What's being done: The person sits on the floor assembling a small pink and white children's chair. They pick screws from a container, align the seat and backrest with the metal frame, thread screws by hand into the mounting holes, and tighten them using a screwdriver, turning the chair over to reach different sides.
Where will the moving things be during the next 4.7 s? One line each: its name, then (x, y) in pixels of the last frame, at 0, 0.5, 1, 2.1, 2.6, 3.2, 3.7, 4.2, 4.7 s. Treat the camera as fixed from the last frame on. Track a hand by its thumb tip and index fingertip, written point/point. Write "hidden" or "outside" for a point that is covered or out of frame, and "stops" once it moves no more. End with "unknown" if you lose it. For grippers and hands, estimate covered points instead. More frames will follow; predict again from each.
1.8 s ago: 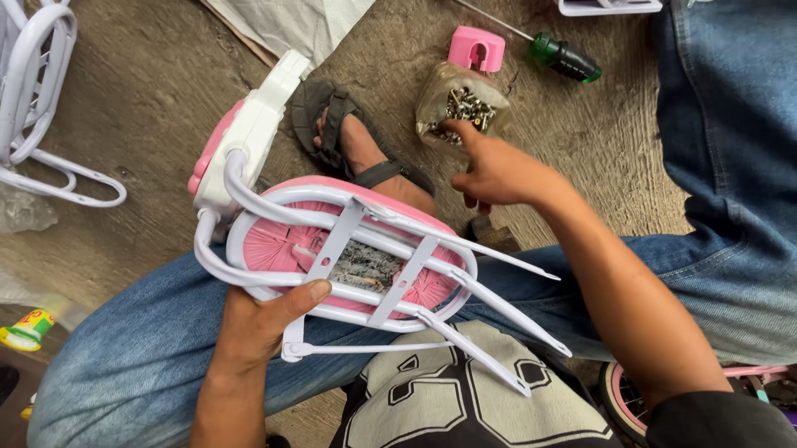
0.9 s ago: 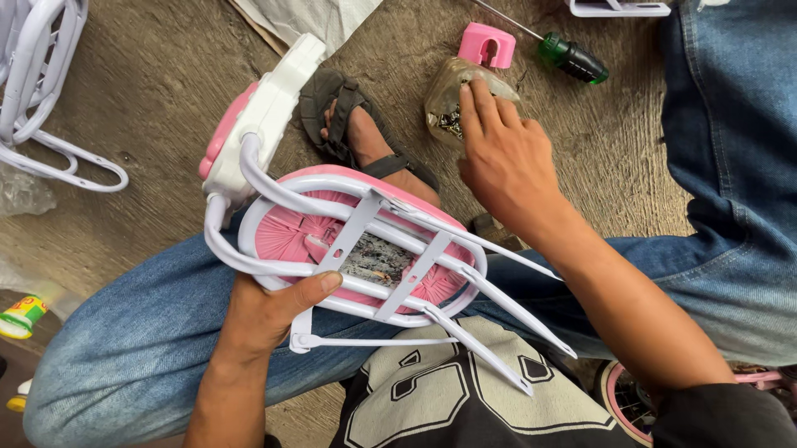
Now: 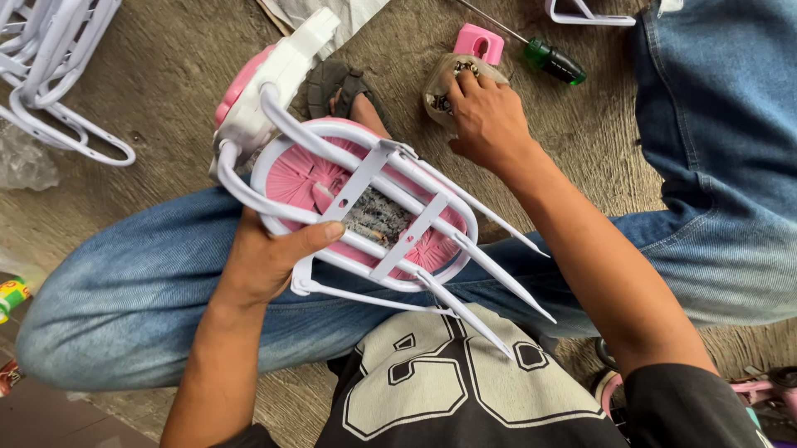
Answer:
pink and white chair with metal frame: (354, 199) (370, 195) (380, 180) (382, 180) (378, 194) (376, 190) (382, 187) (380, 180) (380, 180)
clear plastic container of screws: (458, 90) (472, 92) (482, 79) (479, 78) (474, 100) stops
left hand: (344, 231)/(323, 150) (357, 227)/(333, 147) (365, 210)/(344, 137) (370, 209)/(349, 142) (365, 225)/(348, 152) (364, 222)/(346, 147) (369, 218)/(349, 144) (367, 212)/(354, 142) (368, 211)/(349, 140)
right hand: (451, 148)/(448, 75) (508, 137)/(506, 105) (522, 114)/(518, 85) (470, 106)/(461, 70) (470, 132)/(464, 109) (517, 137)/(521, 119) (504, 143)/(493, 126) (496, 166)/(478, 115) (507, 148)/(498, 132)

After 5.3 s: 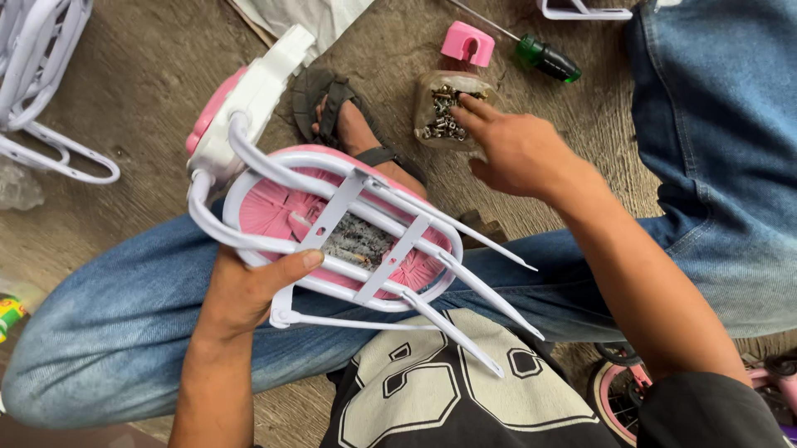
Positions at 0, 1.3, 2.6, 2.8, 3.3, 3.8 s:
pink and white chair with metal frame: (334, 221) (331, 216) (343, 189) (345, 190) (349, 199) (345, 217)
clear plastic container of screws: (453, 108) (449, 107) (449, 77) (453, 85) (453, 99) (452, 108)
left hand: (318, 259)/(297, 179) (315, 254)/(299, 176) (330, 233)/(326, 179) (331, 231)/(322, 181) (332, 243)/(320, 173) (328, 262)/(311, 185)
right hand: (480, 163)/(459, 103) (483, 144)/(470, 107) (445, 147)/(427, 115) (452, 150)/(437, 108) (462, 148)/(425, 124) (495, 146)/(481, 124)

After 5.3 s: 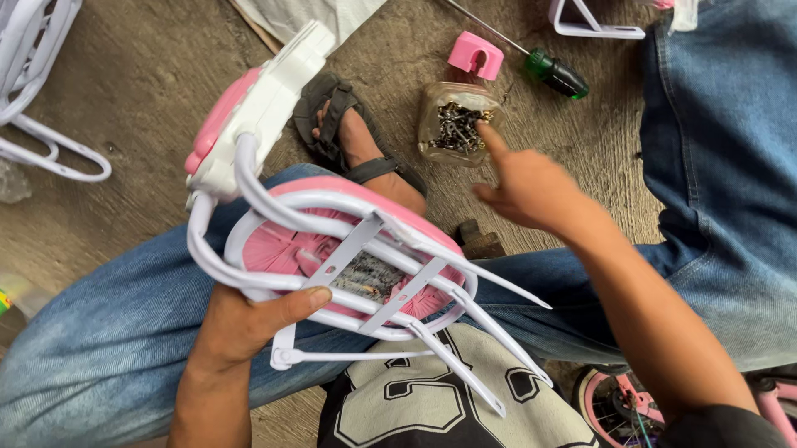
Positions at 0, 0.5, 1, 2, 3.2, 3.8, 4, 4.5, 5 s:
pink and white chair with metal frame: (341, 250) (338, 260) (330, 290) (334, 293) (335, 287) (341, 262) (347, 256) (354, 248) (350, 261)
left hand: (320, 300)/(313, 219) (321, 308)/(309, 221) (315, 337)/(300, 241) (321, 343)/(304, 243) (322, 339)/(309, 238) (324, 309)/(310, 222) (329, 302)/(314, 218) (336, 292)/(321, 211) (333, 305)/(326, 231)
right hand: (479, 190)/(489, 124) (446, 169)/(445, 103) (426, 174)/(429, 115) (434, 177)/(433, 98) (466, 216)/(467, 173) (495, 180)/(498, 151) (486, 188)/(491, 156) (455, 223)/(468, 159) (490, 181)/(477, 169)

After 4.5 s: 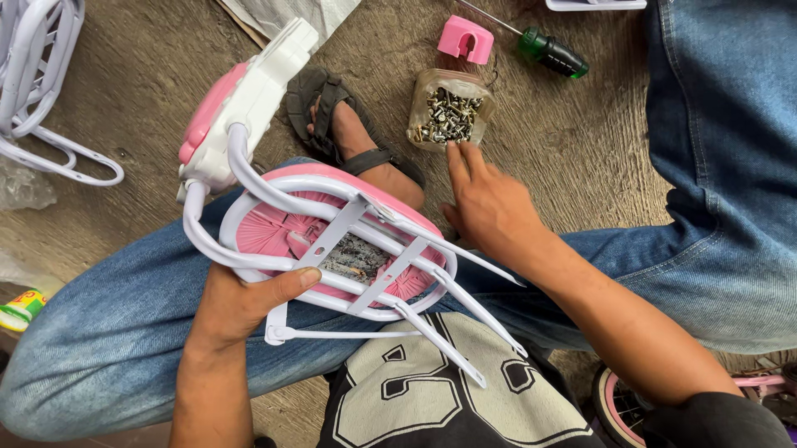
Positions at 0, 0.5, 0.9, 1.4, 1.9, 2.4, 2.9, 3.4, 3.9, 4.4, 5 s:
pink and white chair with metal frame: (331, 235) (326, 248) (324, 256) (328, 276) (345, 276) (338, 274) (334, 289) (336, 295) (336, 301) (328, 305) (327, 311)
clear plastic container of screws: (450, 111) (450, 115) (468, 134) (474, 136) (476, 135) (475, 143) (465, 147) stops
left hand: (311, 279)/(298, 200) (309, 292)/(302, 219) (306, 303)/(295, 234) (314, 320)/(300, 233) (326, 321)/(314, 230) (322, 317)/(310, 232) (317, 334)/(306, 243) (321, 346)/(310, 247) (318, 349)/(304, 250) (313, 351)/(302, 259) (314, 357)/(306, 265)
right hand: (443, 209)/(452, 142) (478, 164)/(464, 152) (471, 180)/(471, 132) (466, 199)/(465, 172) (471, 172)/(464, 147) (490, 186)/(480, 129) (476, 202)/(465, 162) (474, 187)/(464, 136) (471, 179)/(479, 159) (478, 172)/(466, 165) (479, 174)/(458, 150)

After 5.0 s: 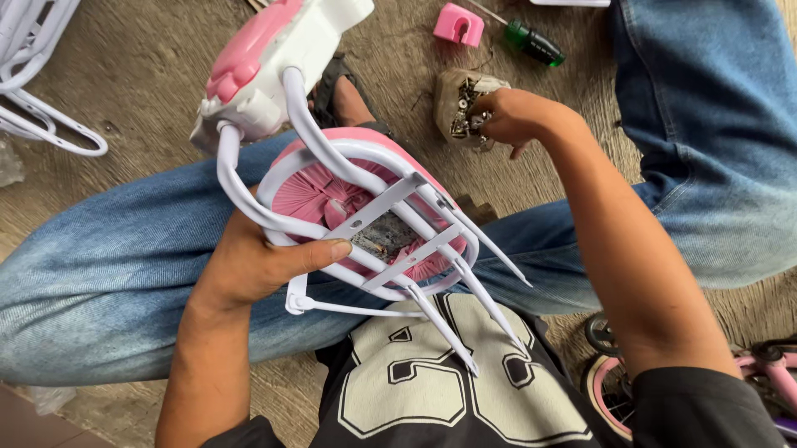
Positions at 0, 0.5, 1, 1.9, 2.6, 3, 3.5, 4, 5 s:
pink and white chair with metal frame: (360, 207) (363, 202) (359, 205) (368, 188) (357, 183) (360, 177) (354, 172) (344, 175) (345, 175)
small silver screw: hidden hidden hidden hidden (530, 73) (547, 102) (388, 177) (374, 194) (381, 195)
left hand: (346, 252)/(339, 161) (349, 249)/(339, 156) (344, 253)/(336, 156) (352, 231)/(343, 144) (346, 233)/(334, 141) (350, 224)/(340, 133) (357, 213)/(348, 170) (348, 221)/(334, 177) (346, 223)/(331, 166)
right hand: (485, 125)/(463, 109) (484, 122)/(470, 91) (505, 117)/(493, 105) (478, 110)/(484, 112) (525, 87)/(535, 93) (563, 100)/(556, 81) (396, 183)/(404, 185) (381, 202)/(384, 202) (392, 195)/(386, 190)

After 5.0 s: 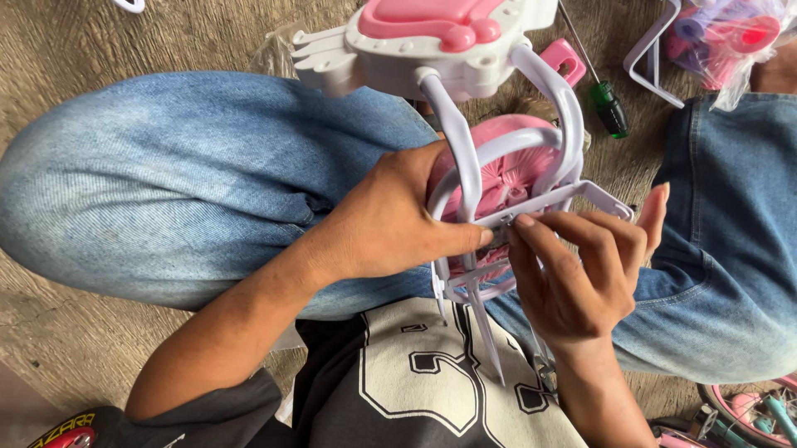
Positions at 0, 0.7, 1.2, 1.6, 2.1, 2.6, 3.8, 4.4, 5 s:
left hand: (485, 242)/(483, 179) (486, 240)/(473, 195) (487, 242)/(492, 178) (493, 242)/(486, 187) (486, 241)/(489, 178) (490, 241)/(494, 174) (486, 232)/(489, 193) (489, 234)/(487, 195) (487, 237)/(482, 197)
right hand: (513, 225)/(523, 222) (512, 223)/(525, 214) (519, 225)/(540, 210) (520, 226)/(537, 224) (512, 226)/(533, 222) (516, 226)/(532, 222) (514, 227)/(526, 220) (514, 225)/(527, 230) (511, 225)/(525, 231)

